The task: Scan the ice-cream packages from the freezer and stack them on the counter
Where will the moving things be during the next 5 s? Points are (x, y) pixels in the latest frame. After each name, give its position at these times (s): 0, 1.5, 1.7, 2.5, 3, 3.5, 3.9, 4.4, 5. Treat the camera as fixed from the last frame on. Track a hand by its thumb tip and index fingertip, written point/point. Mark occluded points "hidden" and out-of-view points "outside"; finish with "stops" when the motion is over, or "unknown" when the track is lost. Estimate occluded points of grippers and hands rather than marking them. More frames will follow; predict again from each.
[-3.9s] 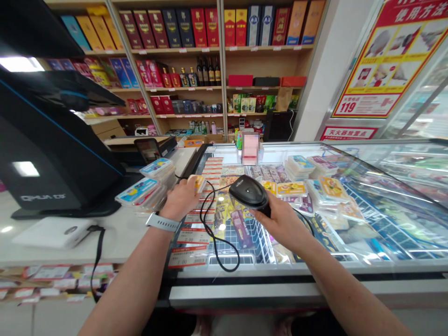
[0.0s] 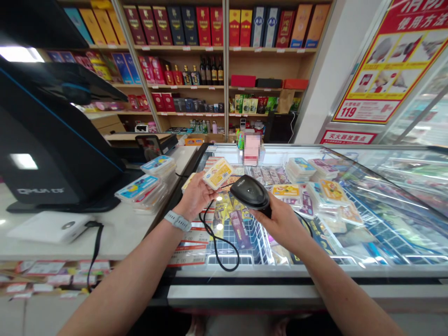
yellow-lidded ice-cream box: (218, 174) (191, 174) (195, 179) (192, 181) stops
yellow-lidded ice-cream box: (286, 191) (286, 191) (286, 191) (286, 191) (280, 186) (271, 179) (234, 176) (216, 171) (217, 173)
left hand: (204, 173)/(219, 173) (195, 183)/(190, 175) (200, 188)/(193, 180) unknown

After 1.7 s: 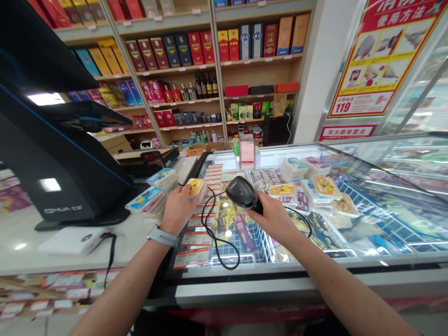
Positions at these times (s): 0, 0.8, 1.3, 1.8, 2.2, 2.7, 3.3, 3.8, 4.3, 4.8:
yellow-lidded ice-cream box: (281, 190) (281, 190) (271, 186) (259, 181) (228, 181) (215, 177) (215, 179) (214, 178) (214, 179) (203, 168)

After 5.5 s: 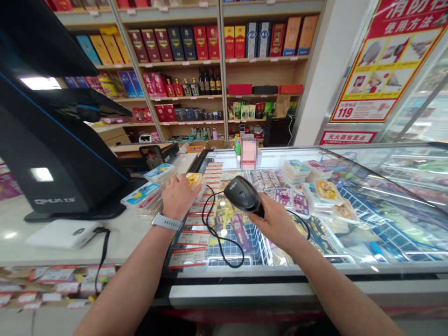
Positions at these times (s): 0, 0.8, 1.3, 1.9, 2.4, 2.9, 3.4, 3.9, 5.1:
black barcode scanner: (243, 195) (246, 191) (245, 191) (266, 188) (267, 192) (270, 190) (267, 194) (263, 197) (263, 198)
purple-lidded ice-cream box: (283, 197) (283, 197) (265, 190) (244, 181) (230, 181) (230, 183) (229, 182) (230, 185) (186, 216)
right hand: (248, 211)/(250, 205) (249, 208)/(252, 197) (252, 209)/(254, 203) (269, 204)/(271, 198) (271, 206)/(271, 199) (272, 205)/(273, 200) (270, 209)/(271, 203) (267, 212)/(267, 206) (267, 213)/(269, 207)

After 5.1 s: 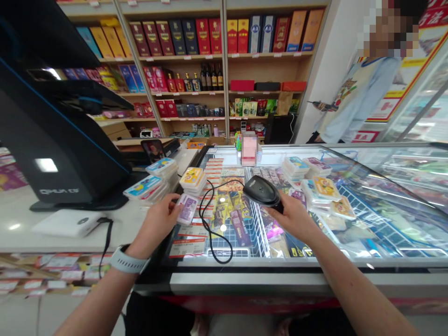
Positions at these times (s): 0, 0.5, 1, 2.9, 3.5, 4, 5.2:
black barcode scanner: (262, 192) (263, 192) (262, 193) (270, 187) (270, 187) (270, 187) (266, 191)
purple-lidded ice-cream box: (298, 197) (298, 197) (298, 197) (298, 197) hidden hidden (224, 175)
left hand: (182, 203)/(181, 196) (194, 223)/(193, 208) (194, 213)/(194, 201) unknown

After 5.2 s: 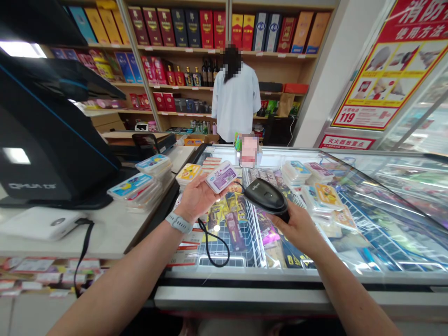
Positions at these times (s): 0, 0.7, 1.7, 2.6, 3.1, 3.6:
purple-lidded ice-cream box: (222, 177) (222, 178) (187, 200) (184, 203) (180, 203) (180, 203)
left hand: (208, 174)/(220, 169) (208, 174)/(220, 169) (203, 171)/(204, 164) (188, 214)/(188, 201) (207, 211)/(207, 195) (257, 200)/(261, 195)

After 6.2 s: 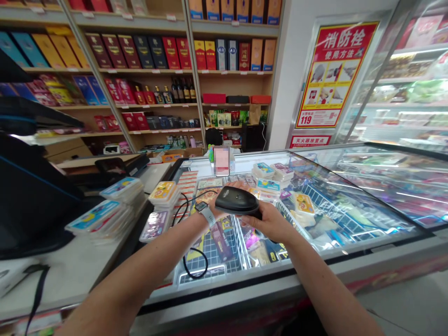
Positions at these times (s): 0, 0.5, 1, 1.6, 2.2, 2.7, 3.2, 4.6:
black barcode scanner: (237, 202) (232, 200) (228, 206) (226, 211) (226, 211) (228, 209) (228, 209) (233, 200)
yellow-lidded ice-cream box: hidden (192, 189) (186, 195) (188, 198) (187, 198) (148, 192) (149, 220) (153, 222)
right hand: (241, 218)/(240, 213) (234, 216)/(234, 207) (230, 222)/(232, 215) (228, 227)/(231, 222) (229, 227)/(230, 220) (230, 225)/(232, 219) (231, 224)/(233, 218) (236, 217)/(235, 206)

